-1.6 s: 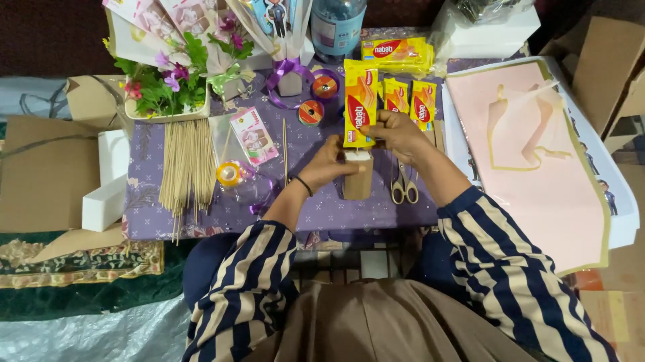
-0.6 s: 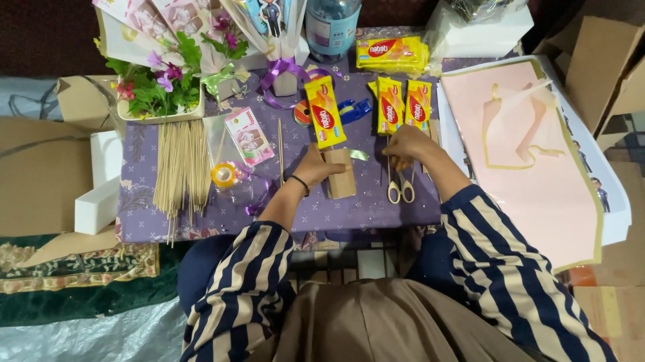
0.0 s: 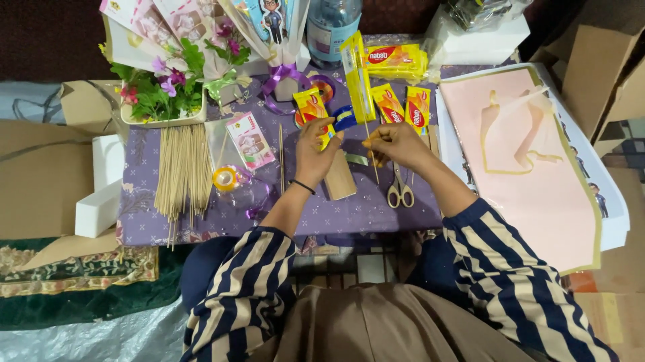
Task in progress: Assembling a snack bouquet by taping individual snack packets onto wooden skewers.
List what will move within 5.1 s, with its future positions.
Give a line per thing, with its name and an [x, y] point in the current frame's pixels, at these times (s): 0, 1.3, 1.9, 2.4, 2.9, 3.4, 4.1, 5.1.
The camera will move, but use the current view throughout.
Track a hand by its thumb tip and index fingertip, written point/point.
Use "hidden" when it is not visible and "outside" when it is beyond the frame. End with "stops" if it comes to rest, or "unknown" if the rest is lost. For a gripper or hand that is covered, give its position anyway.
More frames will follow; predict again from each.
yellow Nabati packet on skewer: [358, 78] [340, 95] [340, 98] [336, 98] [336, 98] [336, 102] [334, 118] [323, 123]
right hand: [370, 145]/[369, 145] [356, 134]/[360, 129] [358, 131]/[362, 131] [356, 134]/[361, 129] [358, 132]/[363, 130] [356, 139]/[360, 122] [355, 130]/[357, 117] [351, 135]/[356, 123]

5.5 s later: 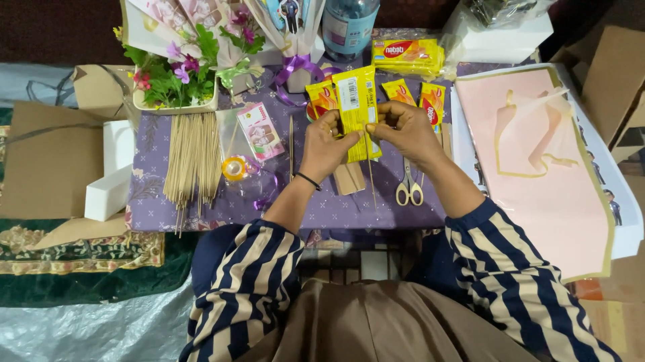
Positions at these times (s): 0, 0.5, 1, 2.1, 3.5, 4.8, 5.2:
yellow Nabati packet on skewer: [358, 113] [401, 118] [374, 145] stops
yellow Nabati packet on skewer: [399, 94] [399, 94] [405, 99] [424, 98] [356, 100] [351, 98] [351, 97]
left hand: [357, 135]/[354, 119] [357, 134]/[344, 111] [358, 137]/[349, 115] [366, 142]/[360, 123] [363, 134]/[349, 97] [357, 141]/[344, 95] [355, 134]/[342, 93]
right hand: [369, 131]/[373, 116] [397, 127]/[398, 117] [414, 133]/[420, 129] [432, 125]/[431, 127] [371, 131]/[375, 112] [365, 134]/[371, 111] [366, 133]/[373, 112]

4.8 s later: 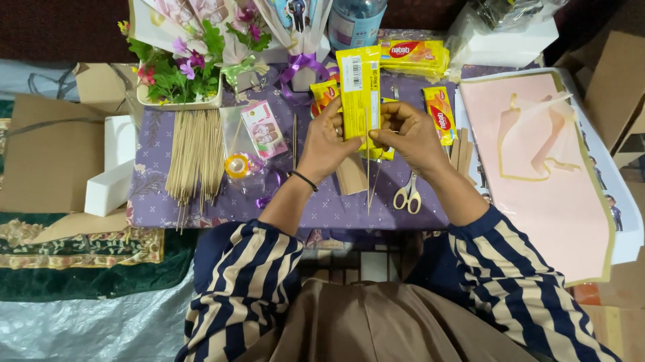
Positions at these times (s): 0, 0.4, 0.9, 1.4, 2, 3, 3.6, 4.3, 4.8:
yellow Nabati packet on skewer: [361, 97] [360, 95] [364, 96] [367, 107] [365, 111] [358, 110] [407, 111] [408, 97] [408, 97]
left hand: [363, 141]/[351, 94] [361, 133]/[349, 91] [364, 132]/[357, 97] [362, 125]/[362, 116] [364, 126]/[362, 121] [359, 123]/[357, 115] [363, 127]/[350, 109] [367, 132]/[359, 112] [368, 135]/[363, 117]
right hand: [371, 133]/[378, 110] [372, 132]/[380, 111] [374, 125]/[383, 111] [373, 126]/[379, 120] [376, 127]/[384, 123] [373, 121]/[366, 116] [416, 117]/[427, 99] [450, 148]/[449, 146] [444, 138]/[446, 139]

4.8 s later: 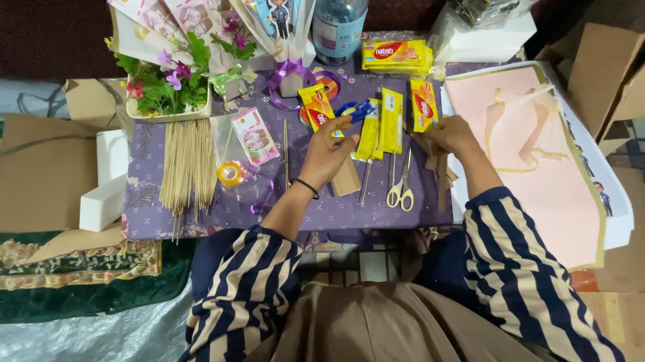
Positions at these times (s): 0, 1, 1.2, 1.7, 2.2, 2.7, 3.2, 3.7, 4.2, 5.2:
yellow Nabati packet on skewer: [424, 106] [345, 105] [345, 106] [343, 107] [343, 107] [347, 106] [353, 111] [351, 118] [351, 124] [414, 108]
left hand: [355, 137]/[349, 119] [360, 133]/[357, 119] [361, 134]/[356, 121] [359, 136]/[356, 122] [360, 144]/[356, 122] [356, 138]/[356, 121] [357, 140]/[357, 128] [354, 133]/[348, 139] [356, 137]/[353, 143] [326, 147]/[321, 140]
right hand: [432, 137]/[433, 138] [368, 134]/[377, 107] [365, 139]/[376, 107] [364, 139]/[375, 111] [362, 135]/[376, 111] [362, 139]/[373, 112] [369, 124]/[377, 113] [365, 130]/[373, 124] [366, 134]/[373, 125] [419, 116]/[429, 102]

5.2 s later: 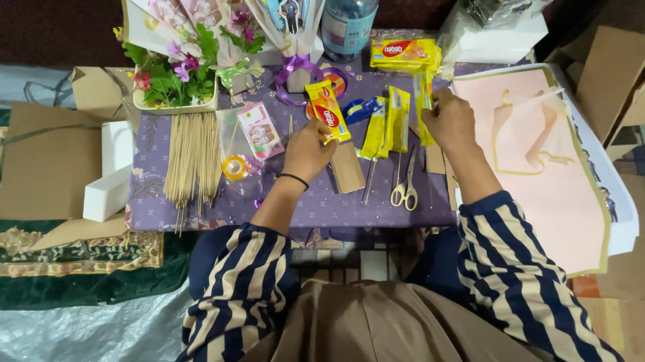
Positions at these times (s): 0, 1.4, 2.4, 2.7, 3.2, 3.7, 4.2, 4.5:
cardboard-wrapped foam block: [347, 168] [350, 165] [360, 172] [358, 190] [339, 146] [337, 141] stops
yellow Nabati packet on skewer: [328, 111] [363, 86] [389, 74] [448, 48] [427, 102] [427, 114] stops
yellow Nabati packet on skewer: [397, 120] [397, 120] [397, 120] [397, 120] [397, 120] [397, 120] [389, 104] [387, 68]
yellow Nabati packet on skewer: [423, 106] [404, 128] stops
left hand: [332, 144]/[327, 136] [371, 164]/[351, 146] [384, 172]/[361, 158] [381, 193]/[362, 174] [354, 156]/[336, 134] [349, 155]/[335, 132] [353, 160]/[336, 121] [360, 134]/[353, 120]
right hand: [426, 114]/[437, 100] [365, 116]/[371, 115] [384, 105]/[394, 100] [437, 76]/[447, 77] [438, 120]/[447, 111] [399, 167]/[408, 171] [402, 149]/[402, 152] [382, 141]/[382, 140]

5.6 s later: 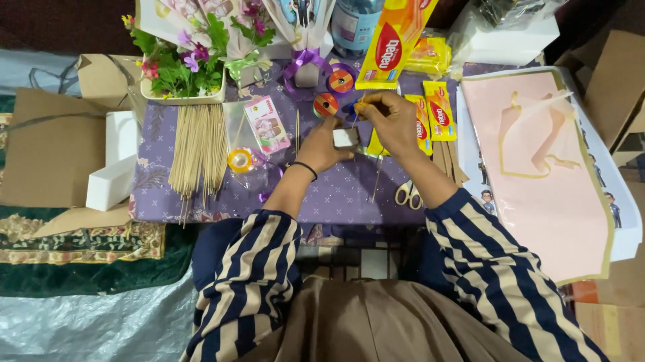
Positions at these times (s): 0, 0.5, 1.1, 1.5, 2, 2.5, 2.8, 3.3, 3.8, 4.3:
yellow Nabati packet on skewer: [395, 40] [378, 44] [372, 52] [369, 58] [365, 66] [366, 74] [366, 77] [364, 81] [363, 86] [363, 90]
left hand: [353, 156]/[341, 125] [350, 155]/[342, 130] [356, 155]/[343, 125] [359, 103]/[347, 84] [356, 96]/[347, 94] [358, 101]/[348, 102] [357, 104]/[347, 105] [354, 108]/[347, 105] [353, 113]/[348, 109] [355, 116]/[348, 110]
right hand: [361, 106]/[362, 103] [355, 109]/[353, 107] [352, 122]/[352, 117] [353, 127]/[349, 121] [349, 132]/[353, 125] [350, 131]/[353, 122] [352, 134]/[355, 125] [347, 134]/[349, 126] [350, 136]/[350, 126] [351, 136]/[353, 129]

